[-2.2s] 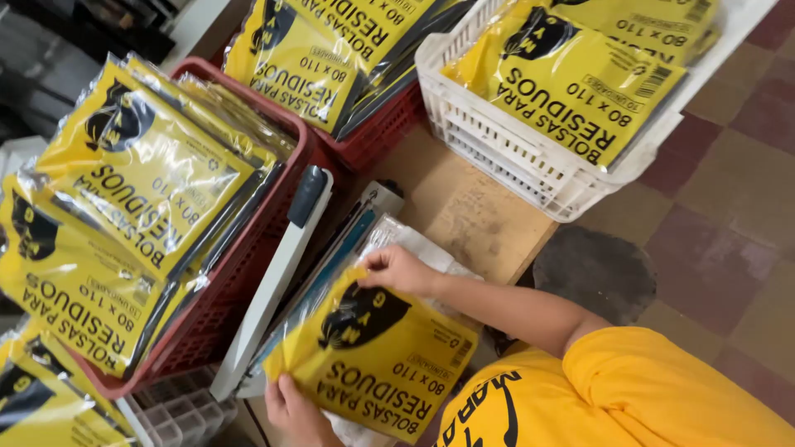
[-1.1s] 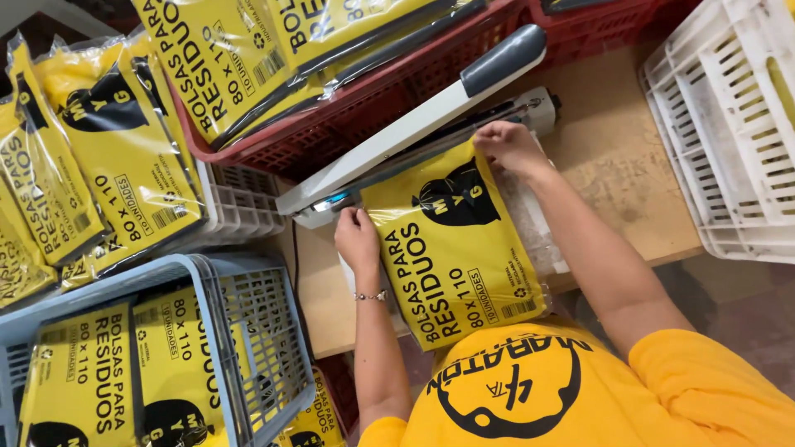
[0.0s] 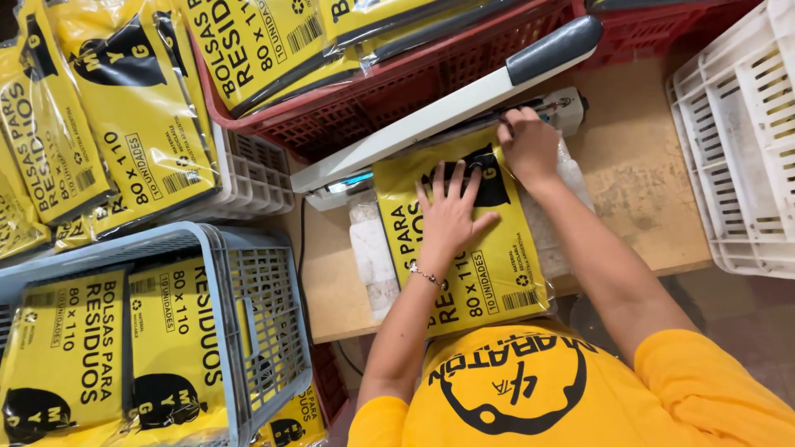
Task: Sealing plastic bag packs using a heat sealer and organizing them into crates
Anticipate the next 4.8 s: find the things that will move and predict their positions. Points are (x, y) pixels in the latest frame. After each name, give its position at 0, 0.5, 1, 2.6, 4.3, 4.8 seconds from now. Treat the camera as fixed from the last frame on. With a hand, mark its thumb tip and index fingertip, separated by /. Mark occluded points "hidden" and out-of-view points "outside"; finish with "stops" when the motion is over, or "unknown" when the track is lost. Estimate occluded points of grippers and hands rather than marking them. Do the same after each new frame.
yellow garbage bag pack: (178, 344) (178, 344) (178, 344) (178, 344) (178, 344) (216, 316)
heat sealer lever with dark grip: (445, 106) (435, 123) (437, 144) (438, 146) (448, 98) (448, 98)
left hand: (499, 211)/(480, 171) (494, 209)/(474, 168) (450, 216)/(423, 186) (406, 224)/(382, 224) (231, 330)/(221, 330) (183, 329)/(155, 336)
right hand: (500, 128)/(507, 125) (428, 102)/(451, 103) (435, 107)/(463, 120) (439, 107)/(456, 114) unknown

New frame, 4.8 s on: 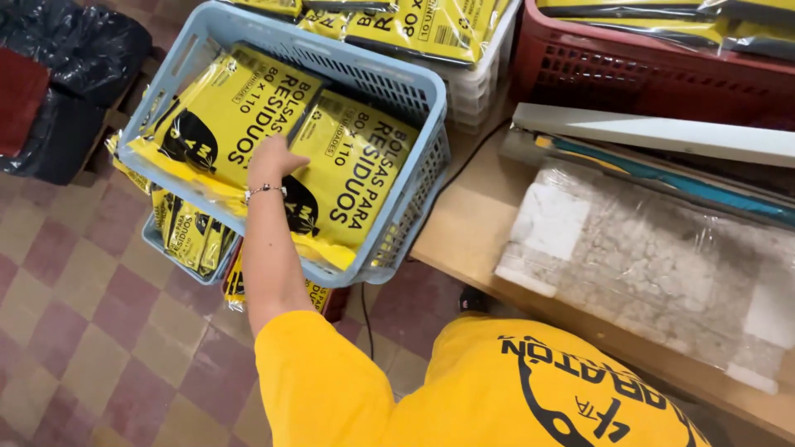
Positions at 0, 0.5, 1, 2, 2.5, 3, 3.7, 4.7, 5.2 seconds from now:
yellow garbage bag pack: (345, 174) (345, 159) (322, 168) (597, 281) (598, 265) (594, 267) (603, 271) (617, 265) (617, 266)
heat sealer lever with dark grip: (683, 134) (683, 134) (683, 134) (683, 134) (683, 134) (683, 134) (661, 172) (650, 182) (654, 174)
left hand: (319, 164)/(291, 153) (292, 156)/(292, 146) (313, 255)/(245, 286) (562, 189)/(558, 194) (555, 166)/(545, 170) (554, 164)/(548, 171) (561, 170)/(551, 171) (584, 215)/(555, 185) (585, 220)/(555, 189)

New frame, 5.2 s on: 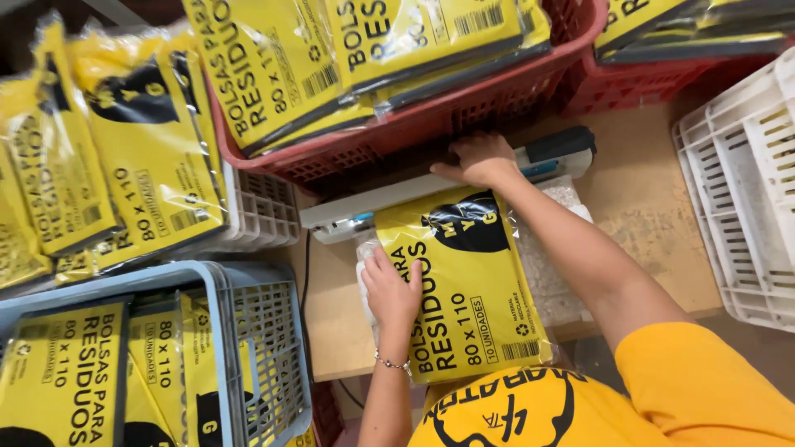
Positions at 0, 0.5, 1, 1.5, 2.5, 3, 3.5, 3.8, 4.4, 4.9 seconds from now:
yellow garbage bag pack: (462, 283) (465, 280) (490, 270) (579, 292) hidden hidden hidden hidden hidden hidden
yellow garbage bag pack: (205, 366) (205, 366) (205, 366) (205, 366) (205, 366) (205, 366) (223, 373) outside (355, 345) (468, 326)
heat sealer lever with dark grip: (447, 180) (450, 162) (464, 165) stops
left hand: (417, 262)/(380, 250) (412, 259)/(375, 248) (436, 286)/(426, 271) (439, 267)/(442, 262) (359, 344)/(358, 343) (214, 371)/(192, 375) (238, 389)/(211, 376) (111, 435)/(116, 433) (317, 406)/(297, 381) (382, 318)/(388, 299)
right hand: (431, 169)/(455, 157) (478, 158)/(464, 166) (526, 291)/(538, 262) (639, 323)/(652, 310) unknown

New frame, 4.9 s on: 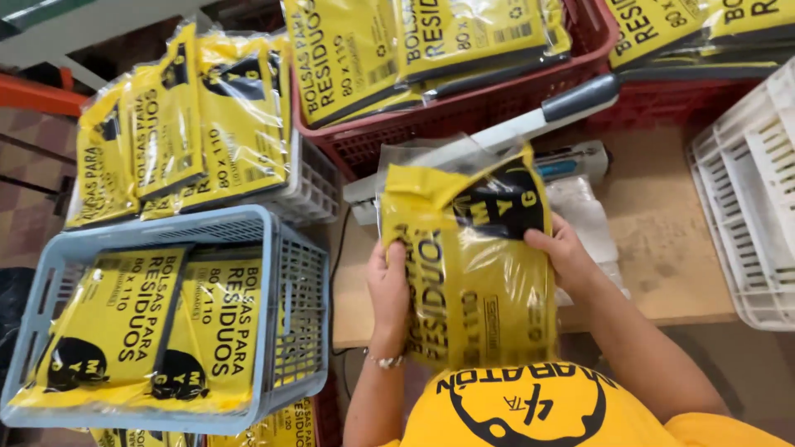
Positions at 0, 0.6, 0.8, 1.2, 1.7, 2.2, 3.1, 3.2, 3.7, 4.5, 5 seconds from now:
yellow garbage bag pack: (470, 258) (480, 243) (478, 245) (476, 251) (473, 253) (473, 236) (484, 266) (476, 262) (479, 264) (481, 256) (481, 255)
left hand: (398, 246)/(404, 235) (480, 280)/(465, 236) (476, 260)/(435, 226) (446, 311)/(417, 312) (432, 310)/(398, 300) (496, 310)/(482, 267) (420, 242)/(414, 240) (417, 244)/(407, 234) (404, 216)/(405, 220) (407, 209)/(405, 213) (403, 205)/(404, 214)
right hand: (520, 237)/(524, 221) (455, 289)/(458, 241) (479, 281)/(482, 241) (526, 292)/(533, 265) (530, 281)/(536, 247) (457, 309)/(455, 259) (489, 213)/(503, 200) (499, 218)/(507, 216) (524, 192)/(523, 188) (526, 186)/(532, 183) (455, 126)/(484, 133)

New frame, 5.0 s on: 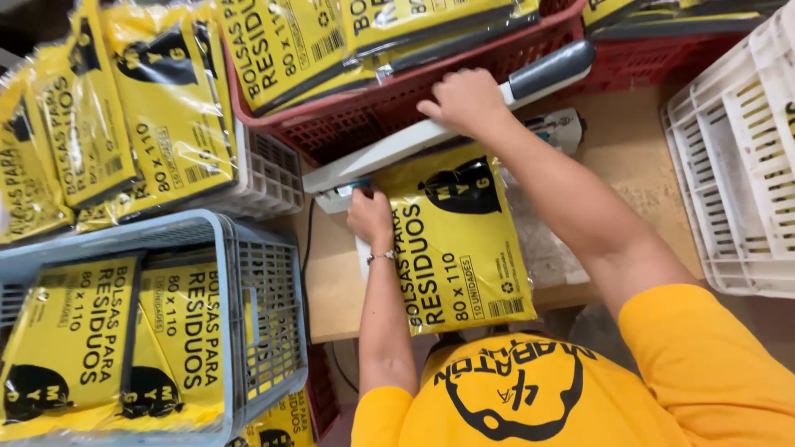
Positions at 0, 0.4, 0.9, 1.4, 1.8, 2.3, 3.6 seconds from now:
yellow garbage bag pack: (456, 240) (454, 250) (455, 249) (453, 247) (452, 248) (455, 250) (506, 243)
heat sealer lever with dark grip: (447, 122) (443, 151) (445, 154) (447, 155) (447, 156) (444, 153) (446, 126)
left hand: (372, 189)/(374, 198) (377, 189)/(375, 197) (407, 223)/(382, 223) (407, 220)/(384, 219) (406, 221)/(385, 220) (410, 221)/(383, 219) (411, 220)/(414, 215)
right hand: (420, 102)/(452, 108) (429, 125)/(461, 131) (426, 134)/(454, 128) (427, 135)/(454, 128) (427, 136)/(454, 129) (426, 139)/(454, 128) (552, 248)/(560, 231)

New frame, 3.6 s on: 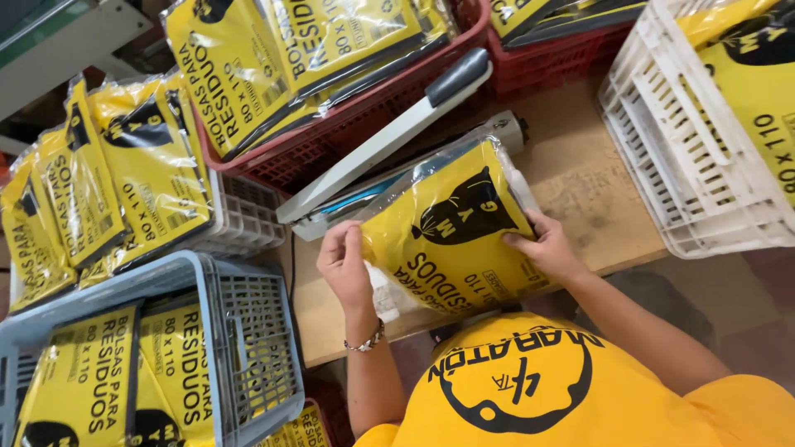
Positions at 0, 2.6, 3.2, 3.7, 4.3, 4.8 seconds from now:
yellow garbage bag pack: (77, 379) (46, 391) (289, 304) (352, 220) (437, 248) (437, 244)
left hand: (357, 227)/(358, 222) outside (157, 343)/(168, 331) (306, 252)/(288, 236) (369, 222)/(365, 223) (368, 218)/(361, 221)

